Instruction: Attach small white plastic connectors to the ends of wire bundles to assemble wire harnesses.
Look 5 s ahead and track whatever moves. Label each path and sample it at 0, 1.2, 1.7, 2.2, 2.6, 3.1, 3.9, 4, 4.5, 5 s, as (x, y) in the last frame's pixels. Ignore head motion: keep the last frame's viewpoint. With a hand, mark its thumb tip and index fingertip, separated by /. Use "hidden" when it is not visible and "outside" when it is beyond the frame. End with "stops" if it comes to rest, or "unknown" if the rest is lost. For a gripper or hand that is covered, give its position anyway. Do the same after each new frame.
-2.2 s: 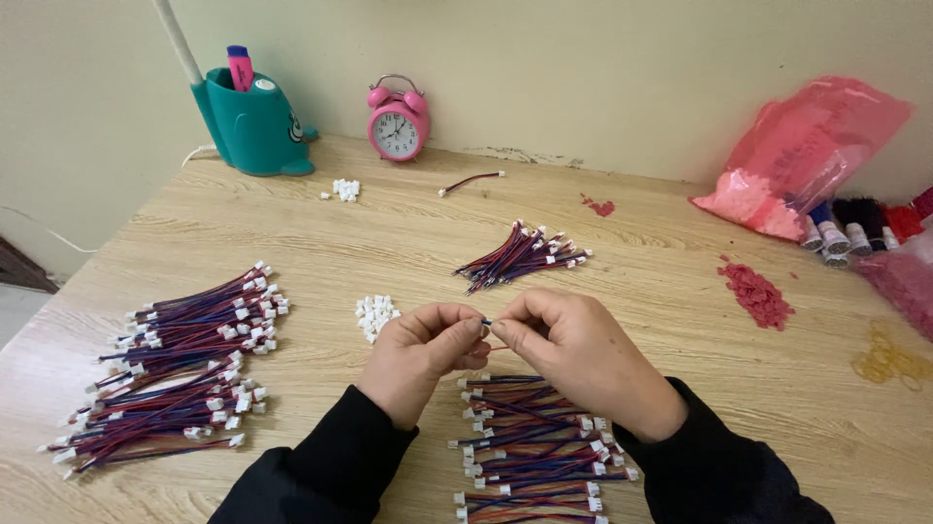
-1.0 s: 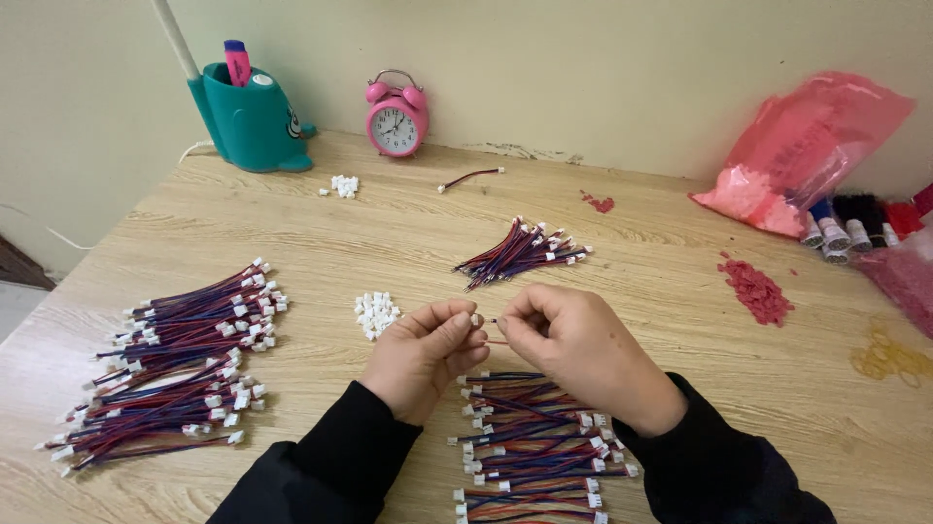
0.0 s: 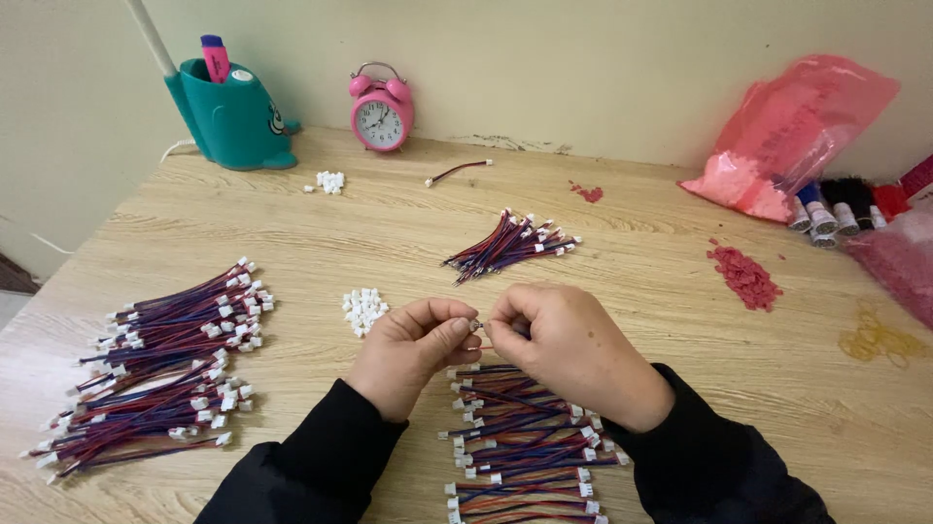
small white plastic connector: (474, 325) (473, 322) (470, 319) (470, 322) (469, 320) (471, 320) (459, 314) (459, 312) (462, 313) (453, 303)
red and blue wire bundle: (503, 332) (494, 329) (494, 326) (496, 326) (498, 325) (497, 324) (486, 318) (481, 318) (478, 318) (485, 307)
left hand: (466, 322)/(473, 315) (467, 323)/(471, 319) (464, 319)/(469, 321) (465, 321)/(470, 326) (463, 317)/(467, 324) (465, 319)/(470, 325) (452, 305)/(461, 319) (451, 305)/(460, 318) (454, 307)/(457, 322) (445, 303)/(454, 308)
right hand: (492, 325)/(495, 332) (487, 327)/(489, 333) (486, 320)/(484, 333) (486, 324)/(483, 333) (483, 325)/(483, 332) (482, 322)/(482, 330) (478, 315)/(479, 320) (474, 313)/(480, 320) (467, 318)/(479, 323) (474, 307)/(475, 295)

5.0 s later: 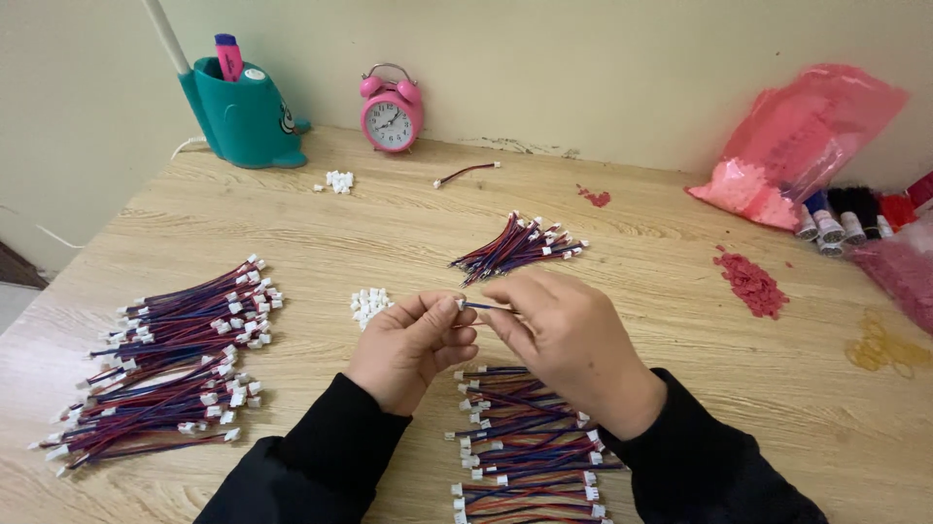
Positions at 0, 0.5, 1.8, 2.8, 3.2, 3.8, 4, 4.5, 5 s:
small white plastic connector: (461, 303) (466, 309) (478, 318) (474, 311) (475, 308) (456, 303) (461, 306) stops
left hand: (453, 303)/(462, 307) (458, 309)/(470, 309) (469, 317)/(477, 316) (467, 309)/(477, 312) (465, 307)/(474, 310) (448, 298)/(449, 289) (452, 302)/(454, 290) (456, 306)/(461, 292) (459, 307)/(464, 293)
right hand: (484, 306)/(485, 295) (489, 317)/(487, 318) (488, 329)/(486, 327) (487, 317)/(487, 323) (490, 315)/(481, 305) (471, 325)/(465, 326) (476, 321)/(473, 322) (484, 313)/(492, 316) (484, 311)/(496, 317)

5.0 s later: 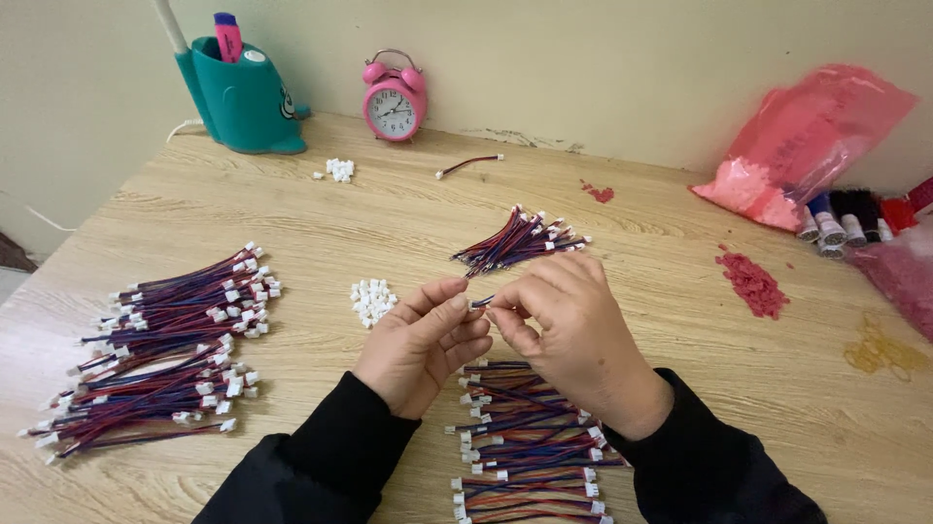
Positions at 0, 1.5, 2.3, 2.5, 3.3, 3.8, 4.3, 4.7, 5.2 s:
red and blue wire bundle: (488, 300) (533, 363) (518, 375) stops
red and blue wire bundle: hidden hidden (545, 232) (474, 303) (461, 325) (509, 292) (498, 312) (493, 308) (491, 307)
left hand: (462, 301)/(467, 287) (527, 374)/(520, 357) (487, 316)/(482, 295) (487, 313)/(468, 265) (497, 323)/(507, 315) (463, 305)/(470, 301) (479, 318)/(480, 297) (479, 310)/(482, 302) (477, 305)/(483, 305)
right hand: (490, 305)/(501, 312) (538, 215)/(540, 208) (570, 215)/(572, 199) (521, 277)/(521, 256) (494, 311)/(494, 300) (563, 257)/(573, 236) (507, 311)/(499, 320) stops

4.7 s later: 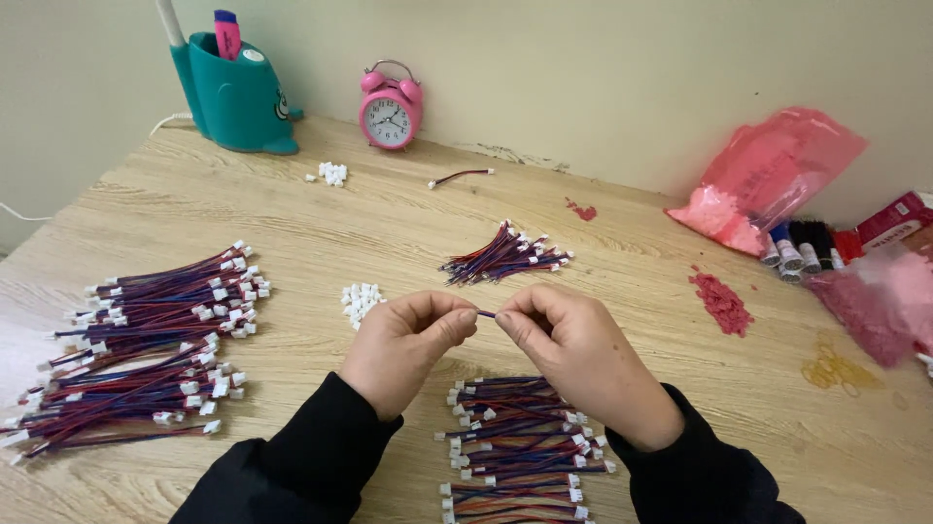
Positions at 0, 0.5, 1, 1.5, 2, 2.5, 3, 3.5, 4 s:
red and blue wire bundle: (488, 313) (486, 313) (489, 318) (499, 326) (492, 329) (504, 322) (510, 318) stops
small white plastic connector: hidden hidden hidden hidden hidden (457, 304) (473, 306) (477, 313) (475, 316)
left hand: (474, 315)/(475, 307) (472, 310)/(476, 311) (472, 313)/(477, 315) (383, 274)/(390, 265) (394, 319)/(392, 308) (452, 308)/(459, 296) (468, 311)/(476, 295) (469, 314)/(477, 304) (465, 316)/(475, 307)

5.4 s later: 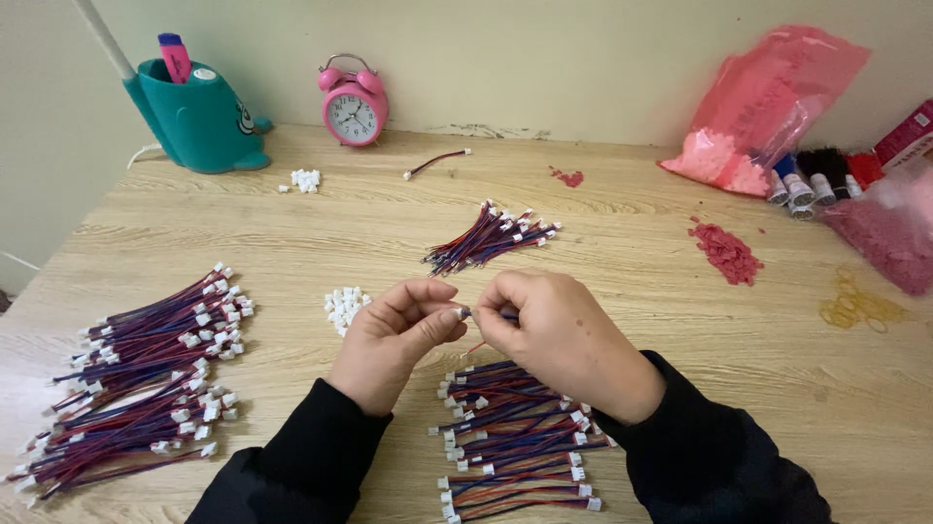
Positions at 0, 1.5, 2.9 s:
red and blue wire bundle: (496, 314) (479, 303) (467, 304)
small white plastic connector: (462, 311) (444, 302) (447, 306)
left hand: (455, 315)/(453, 292) (438, 300)/(445, 296) (441, 306)/(440, 289)
right hand: (480, 310)/(482, 318) (464, 302)/(459, 309) (469, 303)/(476, 313)

